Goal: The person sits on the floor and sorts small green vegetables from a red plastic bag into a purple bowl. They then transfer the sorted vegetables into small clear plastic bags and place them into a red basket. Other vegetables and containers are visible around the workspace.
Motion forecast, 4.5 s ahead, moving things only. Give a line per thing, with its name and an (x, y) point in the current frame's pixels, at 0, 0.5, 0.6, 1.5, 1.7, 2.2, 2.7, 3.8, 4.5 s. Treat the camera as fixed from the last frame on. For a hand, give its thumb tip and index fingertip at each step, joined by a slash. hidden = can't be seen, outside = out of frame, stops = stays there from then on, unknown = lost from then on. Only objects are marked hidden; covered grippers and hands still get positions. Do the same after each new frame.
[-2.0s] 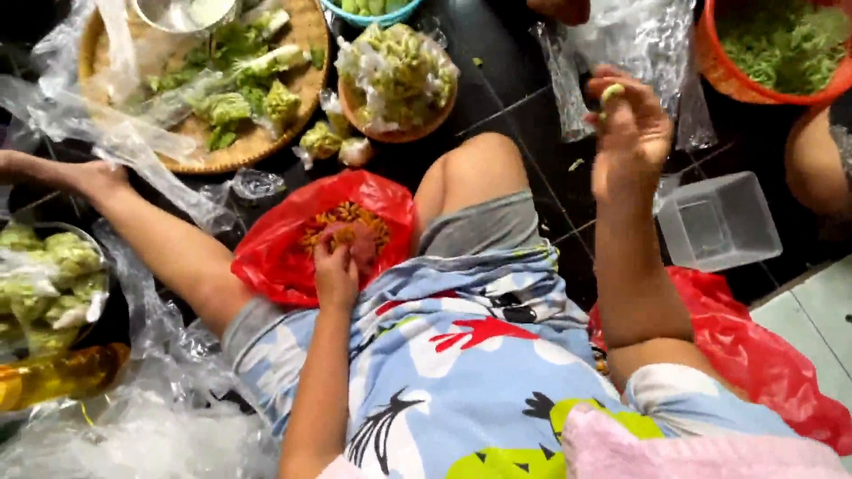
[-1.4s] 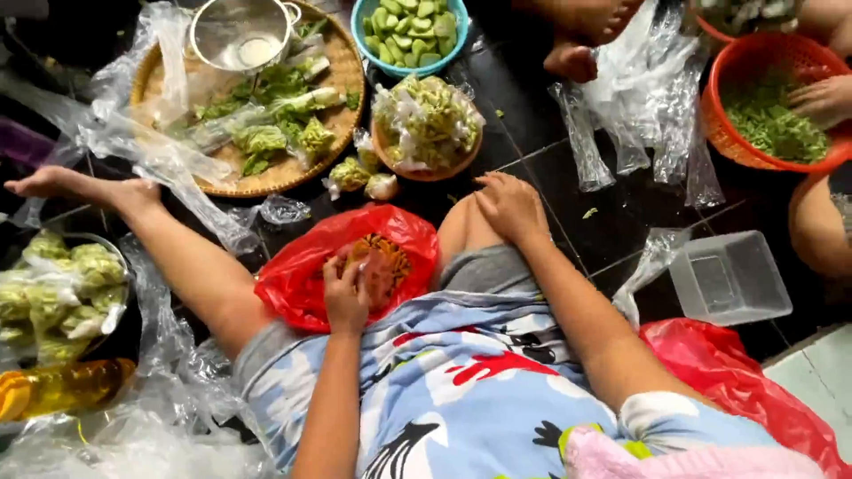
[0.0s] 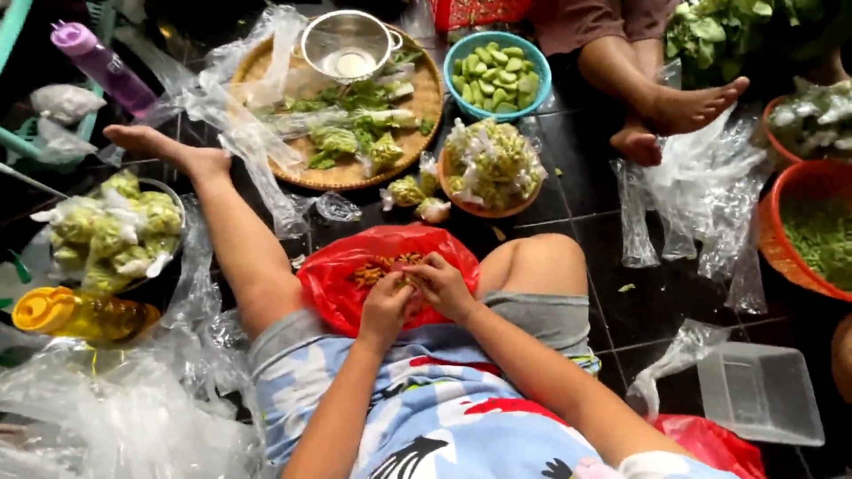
small clear bag of green chilies: (405, 283) (409, 294) (413, 291) (371, 277) (355, 281) (344, 287) (337, 288) (385, 272) (368, 281)
left hand: (414, 293)/(413, 290) (410, 297)/(415, 294) (406, 300)/(413, 295) (361, 243)/(366, 243) (347, 259)/(347, 254) (360, 299)/(358, 294) (359, 295)/(359, 286) (394, 287)/(396, 284) (379, 290)/(378, 293)
right hand: (410, 277)/(403, 272) (410, 284)/(419, 290) (412, 288)/(417, 289) (392, 236)/(389, 236) (399, 256)/(394, 262) (401, 316)/(418, 281) (401, 323)/(405, 295) (389, 222)/(381, 229) (371, 262)/(385, 252)

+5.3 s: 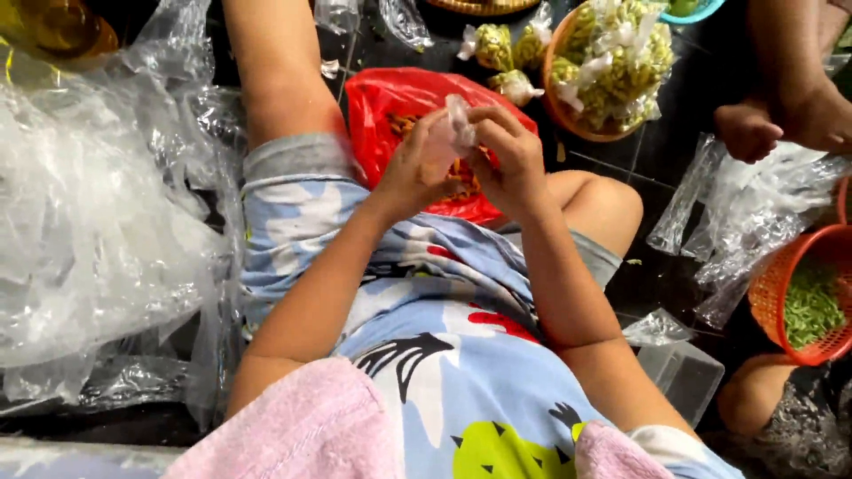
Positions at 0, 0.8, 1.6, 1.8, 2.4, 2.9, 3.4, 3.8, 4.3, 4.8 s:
small clear bag of green chilies: (446, 140) (439, 167) (465, 188) (467, 187) (466, 171) (460, 172) (412, 131) (332, 90) (435, 141) (434, 140)
left hand: (468, 186)/(447, 111) (454, 188)/(451, 171) (452, 160)/(468, 168) (471, 167)/(478, 162) (475, 211)/(471, 203) (436, 201)/(438, 210) (404, 154)/(382, 141) (329, 111)/(343, 122) (401, 152)/(404, 142) (429, 175)/(435, 168)
right hand: (461, 140)/(468, 149) (488, 170)/(470, 169) (467, 206)/(467, 189) (480, 203)/(482, 194) (500, 153)/(500, 161) (489, 126)/(488, 96) (420, 168)/(425, 166) (407, 184)/(408, 175) (456, 152)/(442, 147) (436, 147)/(439, 131)

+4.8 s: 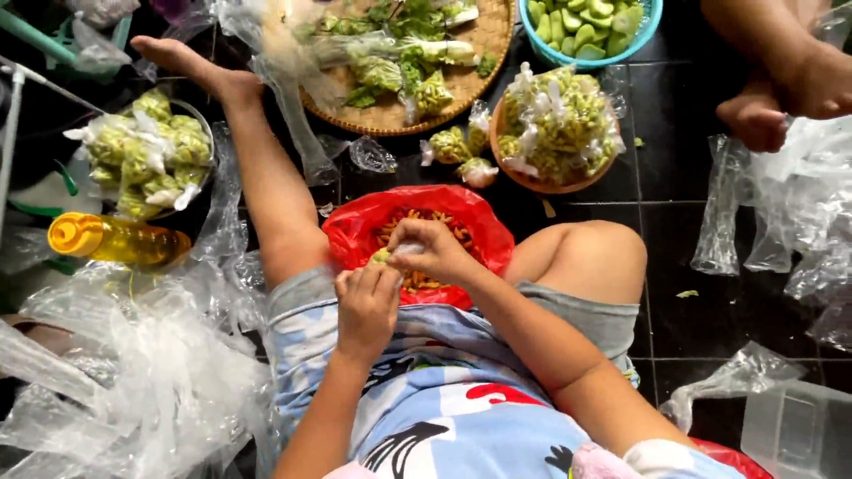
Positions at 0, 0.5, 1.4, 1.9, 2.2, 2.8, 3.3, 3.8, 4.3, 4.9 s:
small clear bag of green chilies: (387, 257) (380, 274) (384, 253) (386, 259) (395, 260) (390, 272) (398, 277) (464, 172) (439, 155) hidden
left hand: (396, 284)/(397, 278) (380, 279)/(379, 274) (380, 266)/(384, 248) (370, 254)/(368, 248) (389, 266)/(384, 254) (389, 270)/(391, 270) (388, 261)/(386, 259) (353, 225)/(345, 221) (366, 244)/(317, 211) (370, 256)/(360, 249)
right hand: (388, 263)/(387, 250) (380, 265)/(374, 252) (385, 258)/(376, 234) (384, 253)/(385, 228) (386, 250)/(389, 233) (397, 255)/(387, 254) (392, 263)/(383, 262) (453, 185)/(454, 167) (377, 105)/(385, 117) (381, 106)/(393, 107)

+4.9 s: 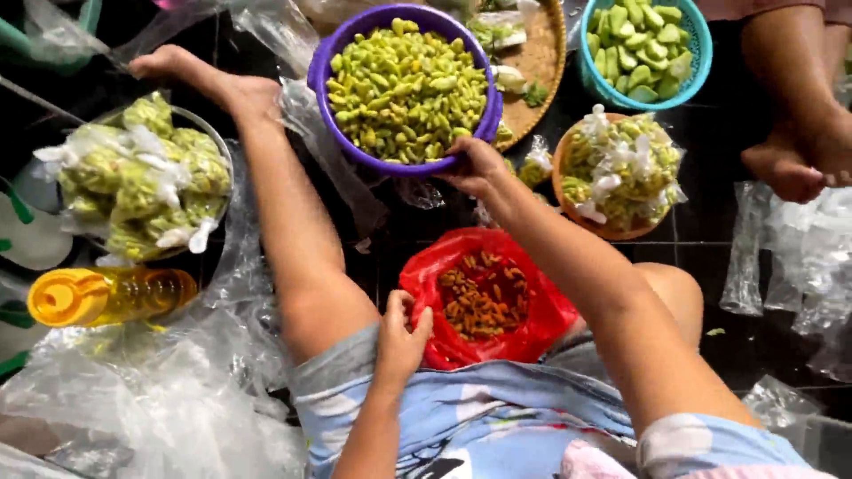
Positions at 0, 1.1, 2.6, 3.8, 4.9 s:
red plastic bag of chilies: (485, 295) (459, 318) (490, 339) (493, 346) (482, 305)
purple bowl: (405, 90) (540, 292) (548, 285) (549, 284) (732, 260)
left hand: (428, 311)/(415, 302) (454, 286)/(422, 250) (449, 381)/(428, 321) (494, 371)/(448, 340) (471, 272)/(475, 259)
right hand: (446, 145)/(450, 142) (603, 325)/(593, 297) (581, 347)/(580, 323) (630, 391)/(636, 366) (753, 325)/(751, 334)

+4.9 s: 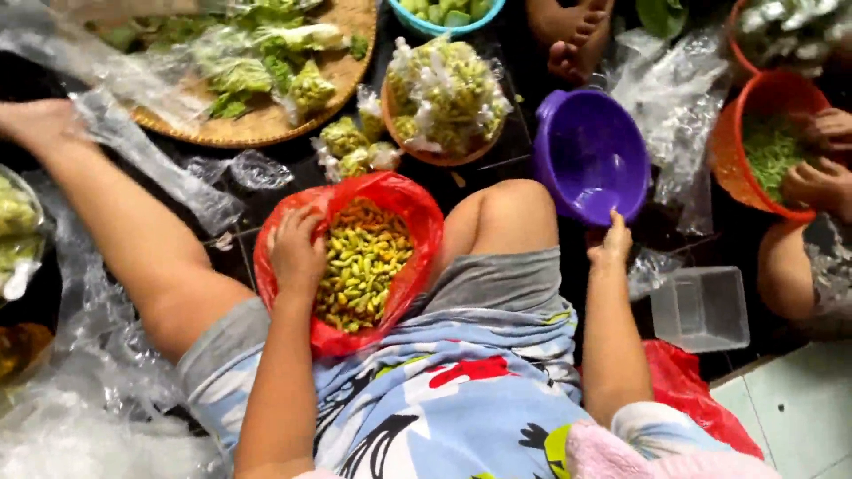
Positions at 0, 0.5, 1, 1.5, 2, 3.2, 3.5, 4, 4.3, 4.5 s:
bunch of small tied chili packets: (353, 144) (353, 144) (334, 140) (337, 147) (342, 148) (323, 159) (327, 156) (427, 88) (617, 103) (571, 166)
left hand: (323, 232)/(324, 219) (309, 263)/(319, 254) (320, 258)/(316, 245) (318, 258)/(316, 242) (316, 260)/(317, 242) (323, 252)/(319, 239) (323, 252)/(319, 238) (316, 256)/(322, 235) (300, 256)/(311, 234) (279, 249)/(275, 234)
right hand: (614, 206)/(619, 215) (468, 160)/(488, 129) (332, 179)/(328, 117) (335, 178)/(327, 128) (331, 176)/(333, 134) (319, 180)/(321, 153) (328, 169)/(328, 151) (435, 101)/(434, 81) (605, 104)/(640, 93) (576, 154)/(608, 130)

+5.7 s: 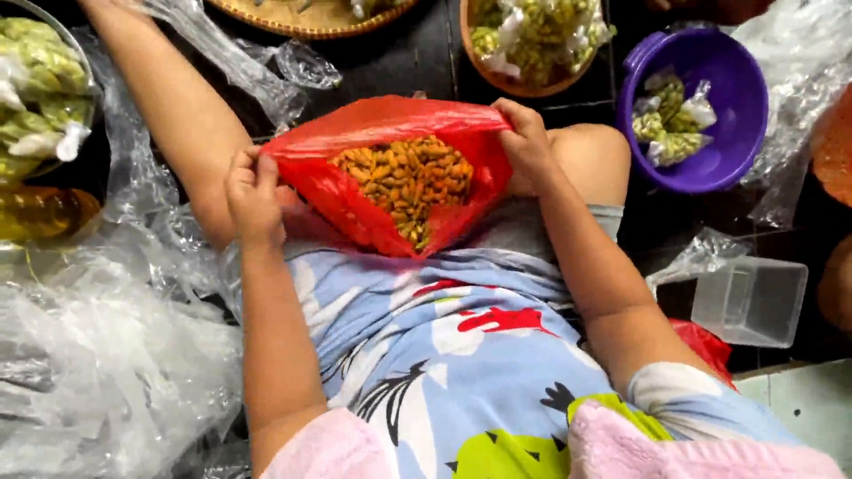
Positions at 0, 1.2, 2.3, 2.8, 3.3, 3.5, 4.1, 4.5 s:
red plastic bag of chilies: (397, 176) (370, 147) (383, 163) (376, 166) stops
empty narrow clear plastic bag: hidden hidden outside (264, 157) (234, 185) (235, 184) (216, 181) (231, 175)
left hand: (271, 153)/(275, 156) (362, 230)/(367, 236) (348, 226)/(344, 216) (280, 182)/(291, 178) (227, 196)/(243, 193) (230, 191)/(245, 191) (216, 191)/(232, 185) (227, 189)/(246, 180)
right hand: (491, 121)/(481, 123) outside outside (274, 155)/(261, 169) (226, 63)/outside (217, 22)/outside outside (197, 3)/outside

